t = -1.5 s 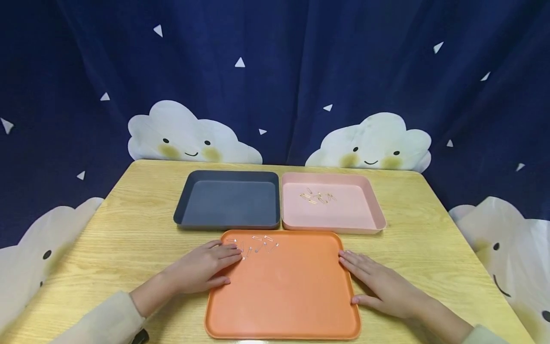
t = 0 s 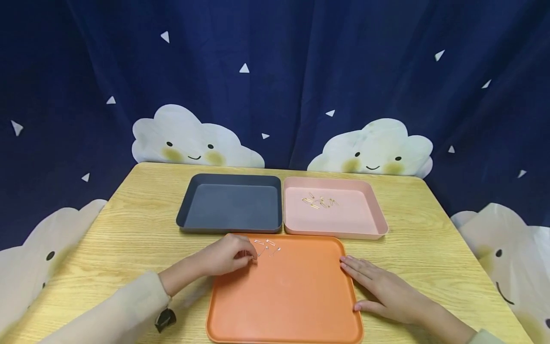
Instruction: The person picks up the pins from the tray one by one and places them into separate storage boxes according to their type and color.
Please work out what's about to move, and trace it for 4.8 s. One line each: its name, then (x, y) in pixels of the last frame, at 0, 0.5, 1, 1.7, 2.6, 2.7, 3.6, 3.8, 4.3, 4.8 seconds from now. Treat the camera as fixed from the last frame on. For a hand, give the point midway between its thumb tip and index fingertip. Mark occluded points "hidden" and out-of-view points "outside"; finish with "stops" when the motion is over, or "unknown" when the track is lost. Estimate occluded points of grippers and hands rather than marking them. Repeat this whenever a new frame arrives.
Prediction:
silver safety pin: (253, 259) (244, 219) (237, 193) (234, 199) (241, 196) stops
left hand: (254, 258) (249, 219) (240, 191) (237, 196) (242, 199) (244, 207) (239, 253) (237, 253) (242, 250) (245, 245)

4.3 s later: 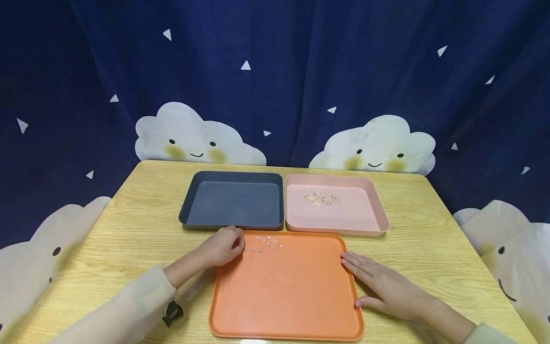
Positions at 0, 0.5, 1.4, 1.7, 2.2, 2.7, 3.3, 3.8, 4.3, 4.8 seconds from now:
silver safety pin: (242, 247) (245, 243) (242, 217) (239, 207) (236, 194) stops
left hand: (243, 246) (247, 242) (245, 214) (243, 206) (239, 192) (235, 190) (236, 188) (245, 212) (242, 242) (241, 244)

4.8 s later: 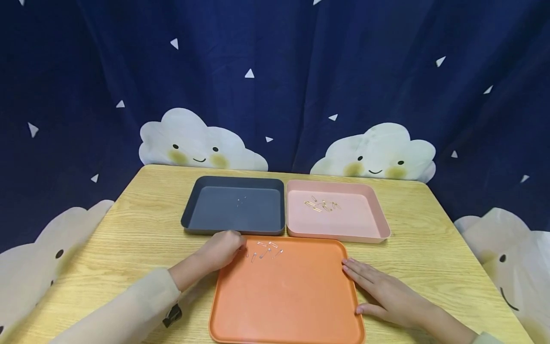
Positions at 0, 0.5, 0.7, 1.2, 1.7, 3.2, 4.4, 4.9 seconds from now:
silver safety pin: (242, 247) (240, 248) (241, 248) (245, 247) (242, 237) (231, 201) stops
left hand: (242, 248) (242, 249) (242, 248) (246, 246) (245, 235) (227, 194) (250, 249) (250, 251)

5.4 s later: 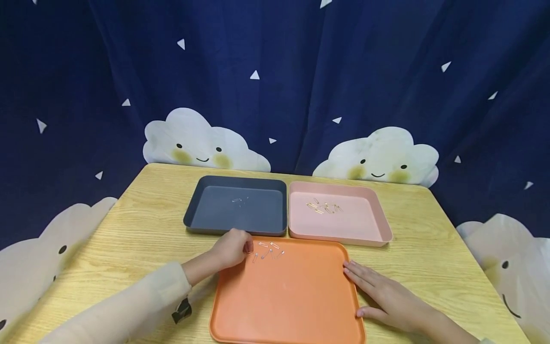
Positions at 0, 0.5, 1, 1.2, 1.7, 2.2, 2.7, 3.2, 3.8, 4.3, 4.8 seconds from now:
silver safety pin: (248, 252) (252, 248) (249, 246) (246, 243) (242, 228) (235, 212) (231, 201) (228, 196) (222, 198) stops
left hand: (249, 253) (252, 251) (250, 243) (249, 239) (245, 225) (238, 209) (235, 198) (232, 195) (224, 196) (233, 191) (246, 218)

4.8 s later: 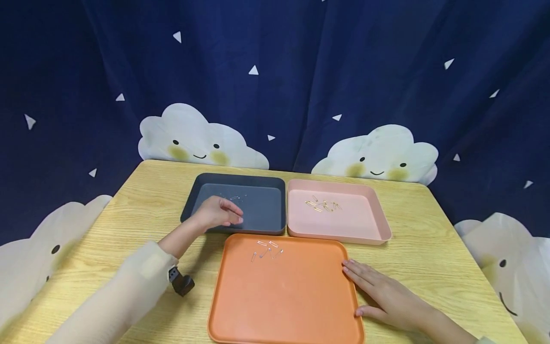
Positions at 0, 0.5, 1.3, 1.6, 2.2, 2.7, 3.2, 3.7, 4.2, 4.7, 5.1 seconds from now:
silver safety pin: (253, 256) (253, 256) (253, 258) (252, 261) (251, 263) (253, 256) (255, 245) (252, 221) (249, 199) (247, 192) (245, 199)
left hand: (245, 217) (255, 252) (251, 257) (251, 259) (249, 260) (252, 258) (257, 241) (255, 218) (252, 196) (250, 189) (248, 194)

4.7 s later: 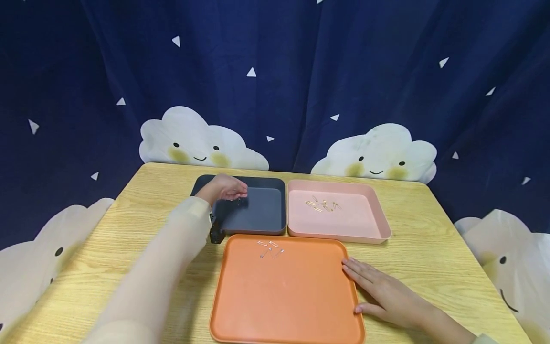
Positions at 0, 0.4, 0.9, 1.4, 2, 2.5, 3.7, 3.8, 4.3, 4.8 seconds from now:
silver safety pin: (247, 193) (245, 199) (242, 202) stops
silver safety pin: (263, 254) (263, 254) (263, 254) (263, 254) (263, 254) (262, 252) (258, 252) (257, 252) (257, 252) (254, 239)
left hand: (250, 190) (248, 195) (244, 197) (256, 198) (268, 241) (267, 252) (259, 253) (259, 254) (261, 247) (257, 232)

